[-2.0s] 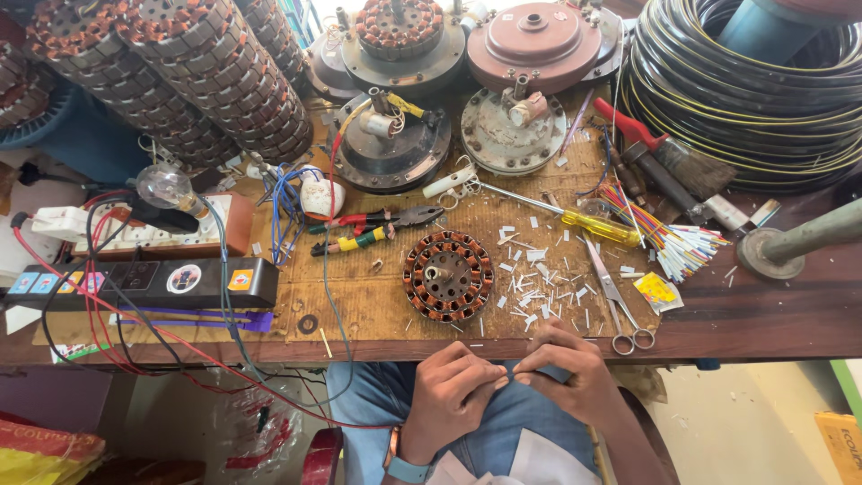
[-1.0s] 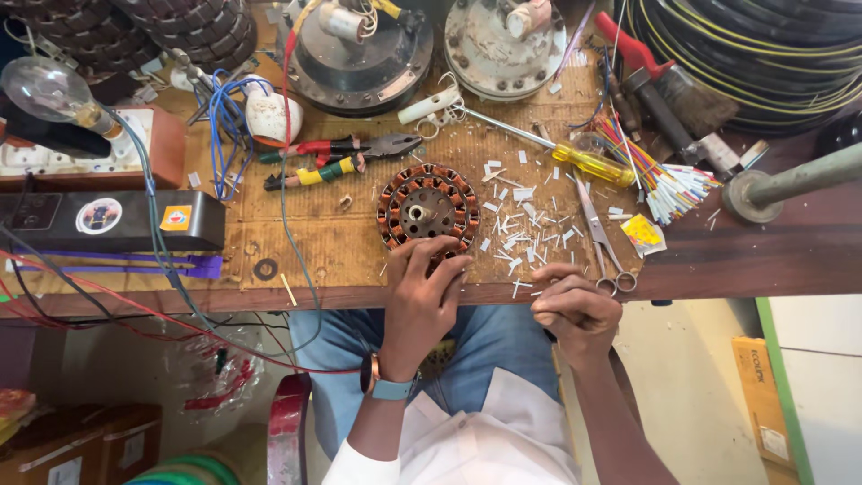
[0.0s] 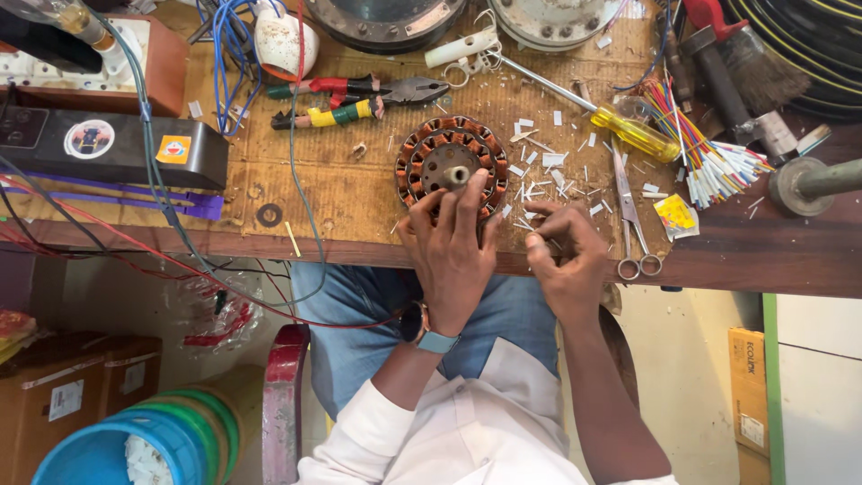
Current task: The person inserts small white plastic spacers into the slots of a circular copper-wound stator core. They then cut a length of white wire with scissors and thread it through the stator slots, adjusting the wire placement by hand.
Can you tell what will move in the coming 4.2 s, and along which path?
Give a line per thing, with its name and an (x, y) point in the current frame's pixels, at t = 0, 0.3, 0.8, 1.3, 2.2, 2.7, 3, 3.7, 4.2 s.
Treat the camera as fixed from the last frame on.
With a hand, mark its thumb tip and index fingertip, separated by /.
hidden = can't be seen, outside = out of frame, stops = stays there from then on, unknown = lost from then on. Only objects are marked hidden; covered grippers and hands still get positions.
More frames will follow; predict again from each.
copper-wound stator core: (451, 167) (456, 167) (462, 166) (467, 164) stops
left hand: (498, 217)/(482, 170) (500, 216)/(493, 173) (507, 216)/(500, 176) (512, 217)/(506, 191) (514, 217)/(513, 198) stops
right hand: (533, 238)/(541, 239) (529, 238)/(537, 238) (539, 225)/(544, 227) (543, 214)/(545, 215) (544, 206)/(551, 206) (546, 203)/(554, 205) (543, 203)/(553, 205) (587, 260)/(569, 214) (572, 226)/(565, 196)

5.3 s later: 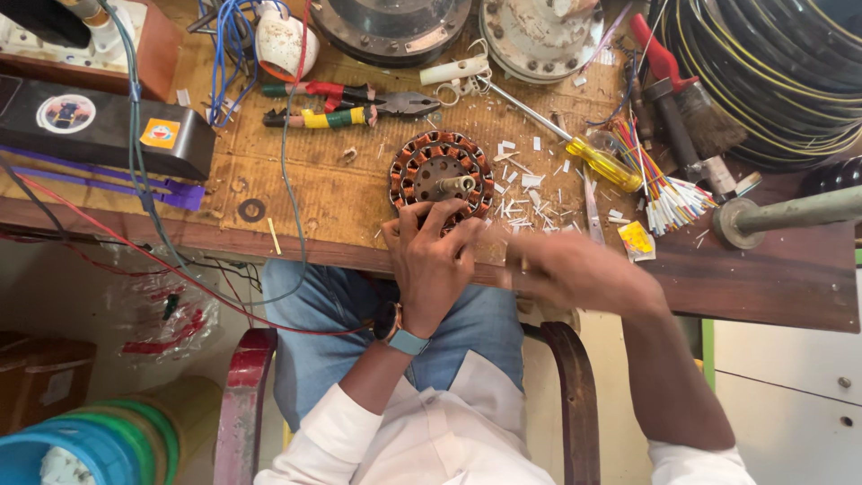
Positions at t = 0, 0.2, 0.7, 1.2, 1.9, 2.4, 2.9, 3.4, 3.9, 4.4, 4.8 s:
left hand: (473, 236)/(481, 227) (471, 237)/(478, 227) (474, 236)/(477, 225) (473, 234)/(476, 223) (471, 233)/(472, 222) (473, 229)/(476, 218) (475, 229)/(477, 218) (479, 228)/(478, 218) (420, 227)/(407, 215) (380, 212)/(379, 184) (364, 205)/(364, 155)
right hand: (517, 276)/(490, 230) (531, 268)/(522, 236) (519, 284)/(522, 259) (515, 287)/(508, 268) (533, 271)/(514, 239) (488, 229)/(493, 218) (509, 233)/(521, 229) (520, 276)/(526, 278) (628, 277)/(624, 285) (599, 265)/(599, 262) (483, 225)/(479, 211)

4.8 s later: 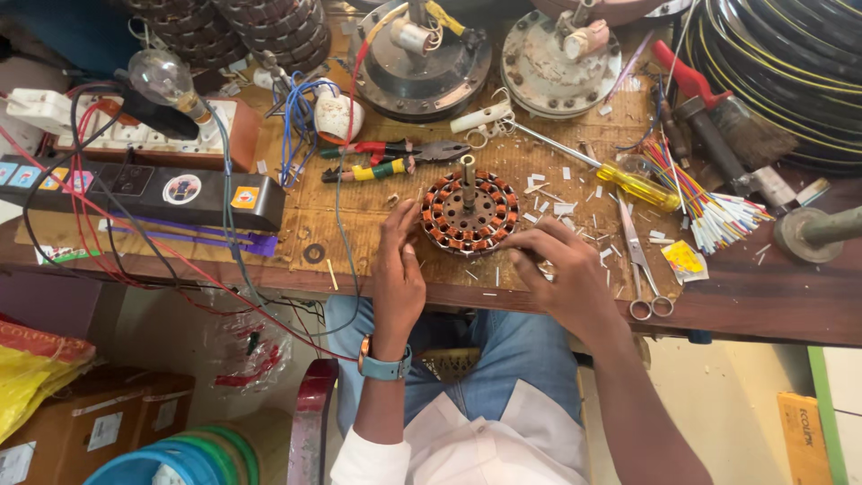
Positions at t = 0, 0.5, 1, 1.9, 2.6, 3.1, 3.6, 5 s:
left hand: (407, 244)/(404, 201) (409, 247)/(415, 205) (426, 247)/(426, 216) (507, 268)/(512, 244) (535, 269)/(531, 242) (515, 268)/(520, 260) (483, 253)/(476, 248) (524, 252)/(507, 217)
right hand: (514, 256)/(509, 244) (487, 246)/(476, 228) (539, 240)/(539, 239) (547, 252)/(549, 251) (553, 254)/(550, 255) (531, 272)/(534, 264) (560, 267)/(564, 269) (567, 265)/(579, 268)

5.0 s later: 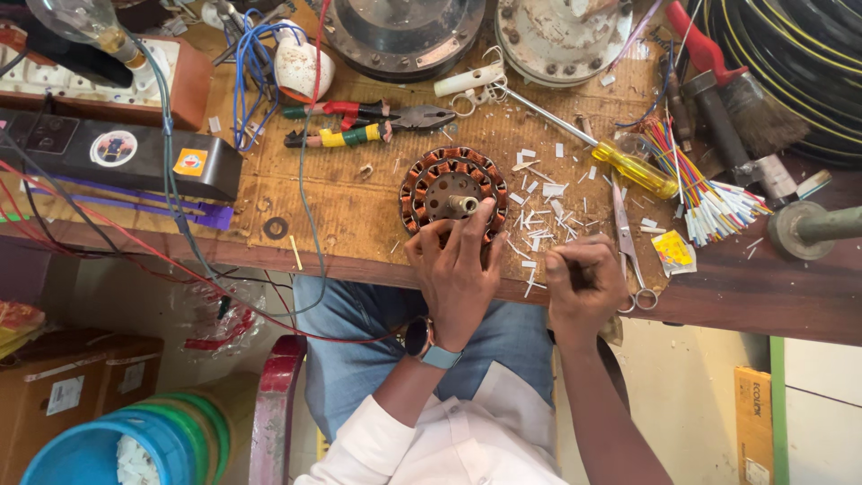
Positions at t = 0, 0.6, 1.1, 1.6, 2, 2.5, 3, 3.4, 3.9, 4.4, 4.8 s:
left hand: (504, 236)/(488, 199) (504, 239)/(496, 206) (505, 242)/(500, 222) (499, 242)/(497, 228) (495, 244)/(495, 232) (496, 245)/(496, 234) (489, 250)/(500, 236) stops
right hand: (548, 252)/(560, 256) (521, 252)/(533, 250) (516, 252)/(528, 249) (511, 253)/(522, 251) (519, 241)/(530, 225) (514, 258)/(517, 223) (517, 257)/(538, 196) (546, 275)/(538, 221) (547, 284)/(543, 261) (520, 323)/(505, 273) (531, 259)/(536, 202)

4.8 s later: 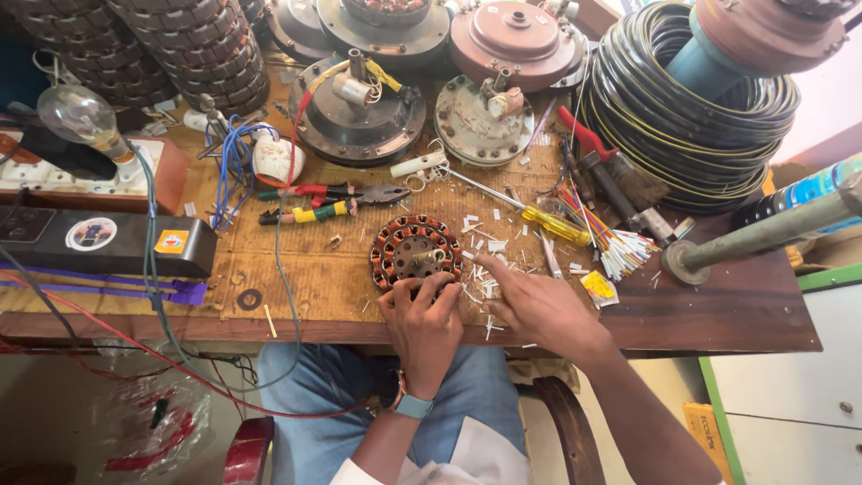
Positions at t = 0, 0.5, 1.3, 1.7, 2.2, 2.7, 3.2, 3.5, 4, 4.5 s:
right hand: (489, 306)/(486, 257) (477, 298)/(461, 259) (491, 309)/(500, 290) (481, 308)/(472, 253) (493, 309)/(472, 254) (468, 335)/(459, 315) (494, 314)/(497, 295) (474, 341)/(464, 316) (490, 289)/(493, 278) (473, 313)/(449, 289)

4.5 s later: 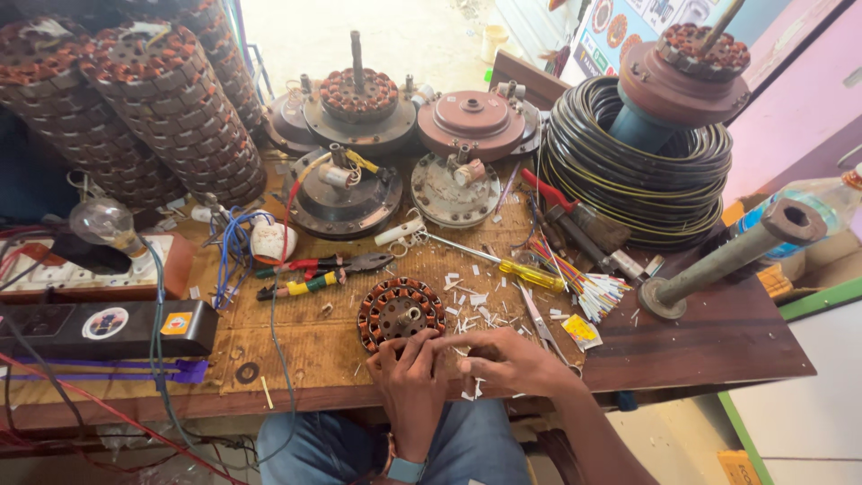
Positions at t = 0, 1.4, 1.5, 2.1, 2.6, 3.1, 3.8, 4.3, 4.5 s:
long white wire: (537, 213) (537, 213) (537, 213) (537, 213) (537, 213) (537, 213) (540, 216) (544, 226) (537, 304)
left hand: (444, 353)/(439, 342) (444, 349)/(439, 341) (444, 349)/(439, 341) (446, 354)/(443, 346) (439, 360)/(431, 347) (463, 422)/(465, 413) (494, 446)/(497, 432) (487, 426)/(496, 399) (503, 399)/(516, 373)
right hand: (459, 368)/(435, 346) (458, 346)/(460, 335) (463, 342)/(466, 332) (485, 348)/(485, 343) (719, 325)/(693, 340) (559, 282)/(565, 257) (564, 280)/(579, 270) (557, 320)/(563, 266) (515, 430)/(519, 363)

